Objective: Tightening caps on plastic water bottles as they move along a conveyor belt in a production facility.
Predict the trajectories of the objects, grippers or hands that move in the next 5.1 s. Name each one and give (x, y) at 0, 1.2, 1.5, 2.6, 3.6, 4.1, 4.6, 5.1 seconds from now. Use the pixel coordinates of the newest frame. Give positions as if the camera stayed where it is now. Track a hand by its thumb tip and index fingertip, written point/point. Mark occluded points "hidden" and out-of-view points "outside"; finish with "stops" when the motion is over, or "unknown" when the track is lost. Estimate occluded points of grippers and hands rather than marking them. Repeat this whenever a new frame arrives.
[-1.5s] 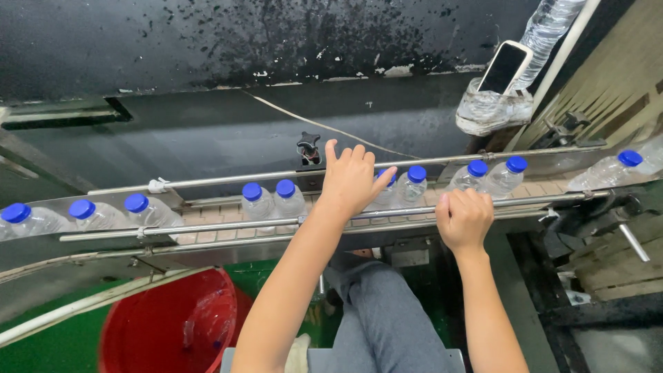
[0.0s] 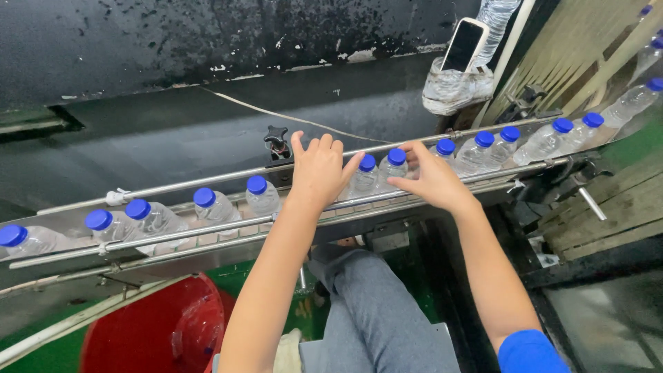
clear water bottle with blue cap: hidden hidden (3, 247) (3, 247) (3, 247) (3, 247) (177, 210) (372, 169)
left hand: (362, 153)/(336, 159) (348, 137)/(319, 149) (336, 141)/(310, 153) (372, 158)/(351, 154) (348, 149)/(330, 153) (307, 149)/(279, 108) (293, 172)/(257, 128) (372, 150)/(335, 102)
right hand: (389, 183)/(399, 151) (425, 179)/(431, 194) (427, 180)/(428, 193) (427, 179)/(429, 194) (427, 179)/(429, 193) (337, 169)/(339, 172) (267, 159)/(276, 161) (368, 153)/(363, 141)

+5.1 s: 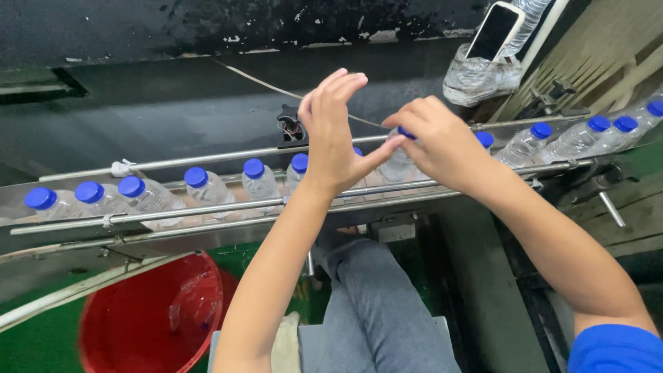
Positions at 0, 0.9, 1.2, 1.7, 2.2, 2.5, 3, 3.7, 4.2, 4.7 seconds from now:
clear water bottle with blue cap: (400, 155) (386, 131) (398, 123) (374, 140) (511, 80) (532, 146) outside stops
clear water bottle with blue cap: (62, 207) (62, 207) (62, 207) (62, 207) (62, 207) (62, 207) (62, 207) (62, 207) (62, 207) (444, 79)
left hand: (399, 135)/(365, 80) (368, 151)/(369, 112) (403, 141)/(368, 95) (337, 113)/(314, 70) (344, 109)/(329, 75) (349, 107)/(332, 75) (352, 101)/(345, 109) (354, 110)/(342, 130) (381, 99)/(369, 119) (434, 148)/(409, 77)
right hand: (391, 139)/(387, 126) (401, 103)/(388, 97) (400, 83)/(393, 77) (357, 106)/(364, 103) (464, 46)/(471, 40) (503, 82)/(513, 88) (433, 139)/(438, 129) (454, 157)/(463, 181) (433, 148)/(441, 143) (450, 70)/(460, 51)

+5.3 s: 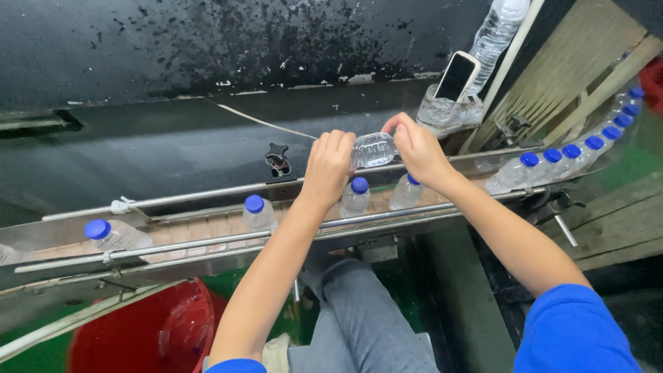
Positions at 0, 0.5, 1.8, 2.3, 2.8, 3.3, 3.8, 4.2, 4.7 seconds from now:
clear water bottle with blue cap: (373, 150) (363, 200) (459, 173) (459, 173) (459, 173) (459, 173) (459, 173) hidden hidden
left hand: (348, 169)/(352, 141) (353, 137)/(340, 132) (342, 136)/(336, 149) (345, 143)/(333, 168) (348, 146)/(334, 169) (349, 149)/(334, 169) (353, 151)/(335, 167) stops
right hand: (398, 127)/(385, 130) (357, 178)/(367, 177) (405, 183)/(399, 172) (390, 196)/(386, 195) (393, 196)/(389, 198) (394, 198)/(390, 201) stops

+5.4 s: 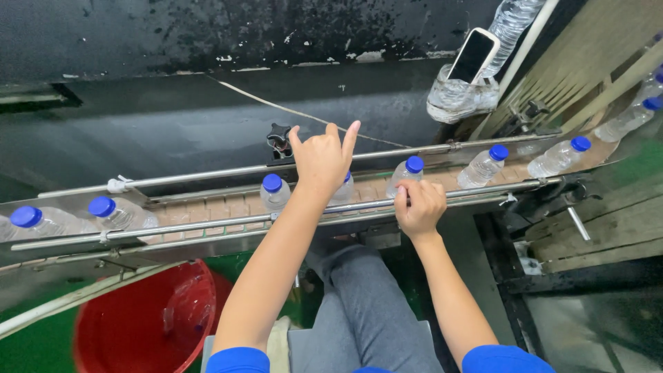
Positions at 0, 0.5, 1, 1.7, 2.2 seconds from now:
clear water bottle with blue cap: (277, 197) (324, 191) (341, 188) (385, 187) (397, 179)
left hand: (357, 128)/(334, 142) (342, 176)/(326, 171) (338, 197)/(333, 184) (326, 215)/(311, 231) (323, 215)/(308, 230)
right hand: (401, 185)/(398, 189) (401, 186)/(399, 189) (402, 186)/(398, 191) (368, 198)/(369, 180) (403, 174)/(409, 158)

